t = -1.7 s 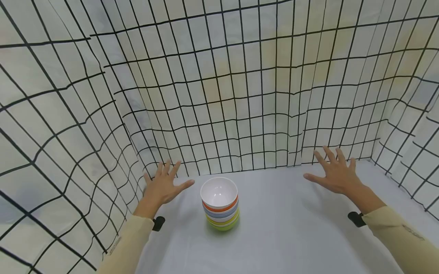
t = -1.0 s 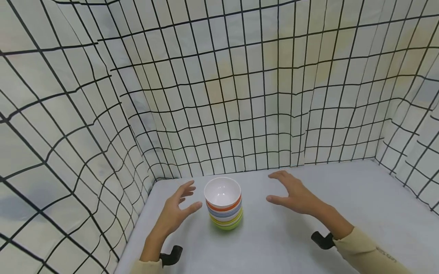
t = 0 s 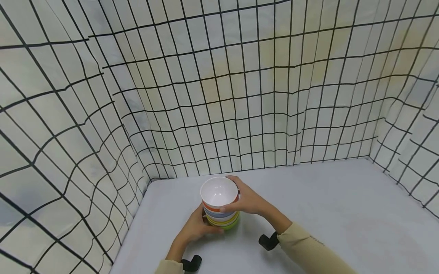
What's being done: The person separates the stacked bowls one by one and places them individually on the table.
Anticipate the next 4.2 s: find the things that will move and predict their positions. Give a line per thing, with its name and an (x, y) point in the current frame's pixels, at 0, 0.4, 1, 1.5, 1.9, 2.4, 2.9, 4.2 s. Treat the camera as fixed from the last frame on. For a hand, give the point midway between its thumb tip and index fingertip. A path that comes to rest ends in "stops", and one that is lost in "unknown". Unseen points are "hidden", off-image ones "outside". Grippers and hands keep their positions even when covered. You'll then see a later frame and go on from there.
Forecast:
white bowl: (219, 192) (219, 192) (225, 183) (242, 175) (257, 171) (271, 169) (283, 165) (308, 173)
right hand: (214, 190) (213, 190) (218, 182) (235, 174) (250, 172) (263, 170) (276, 165) (301, 173)

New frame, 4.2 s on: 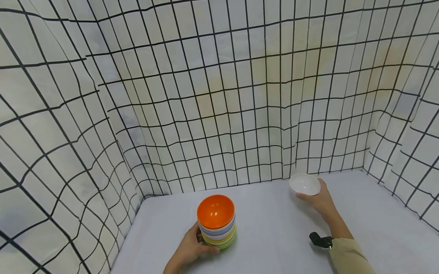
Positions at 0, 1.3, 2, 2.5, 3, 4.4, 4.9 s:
right hand: (297, 185) (301, 180) (306, 182) (313, 184) (311, 179) (223, 192) (210, 208)

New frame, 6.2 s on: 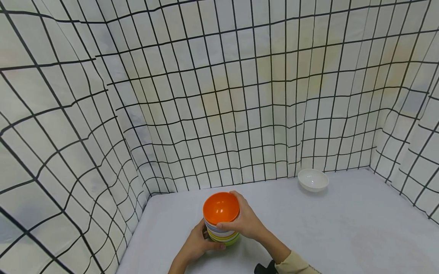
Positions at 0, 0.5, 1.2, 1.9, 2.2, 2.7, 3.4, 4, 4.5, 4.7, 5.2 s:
orange bowl: (222, 209) (222, 207) (228, 197) (241, 187) (248, 184) (261, 182) (277, 189) (283, 188) (283, 186) (283, 186) (283, 183)
right hand: (213, 205) (214, 203) (221, 194) (233, 185) (240, 182) (253, 180) (268, 187) (274, 188) (275, 186) stops

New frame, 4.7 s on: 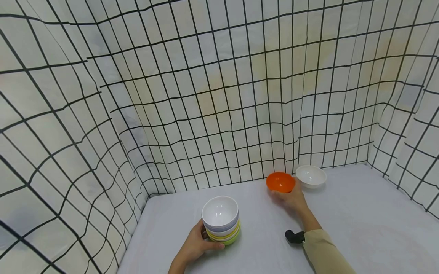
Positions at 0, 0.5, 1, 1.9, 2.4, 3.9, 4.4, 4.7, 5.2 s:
right hand: (272, 183) (272, 181) (273, 181) (274, 181) (275, 183) (239, 182) (223, 196) (218, 204) (215, 207)

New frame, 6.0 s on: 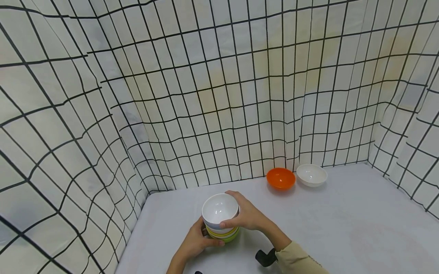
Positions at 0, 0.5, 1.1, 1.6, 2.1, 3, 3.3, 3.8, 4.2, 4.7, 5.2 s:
white bowl: (220, 209) (220, 207) (223, 200) (233, 188) (246, 180) (252, 192) (252, 194) (252, 194) (251, 191) (251, 187) (250, 184)
right hand: (214, 205) (214, 204) (217, 197) (227, 186) (238, 180) (243, 191) (244, 194) (244, 194) (243, 191) (242, 188) (243, 184)

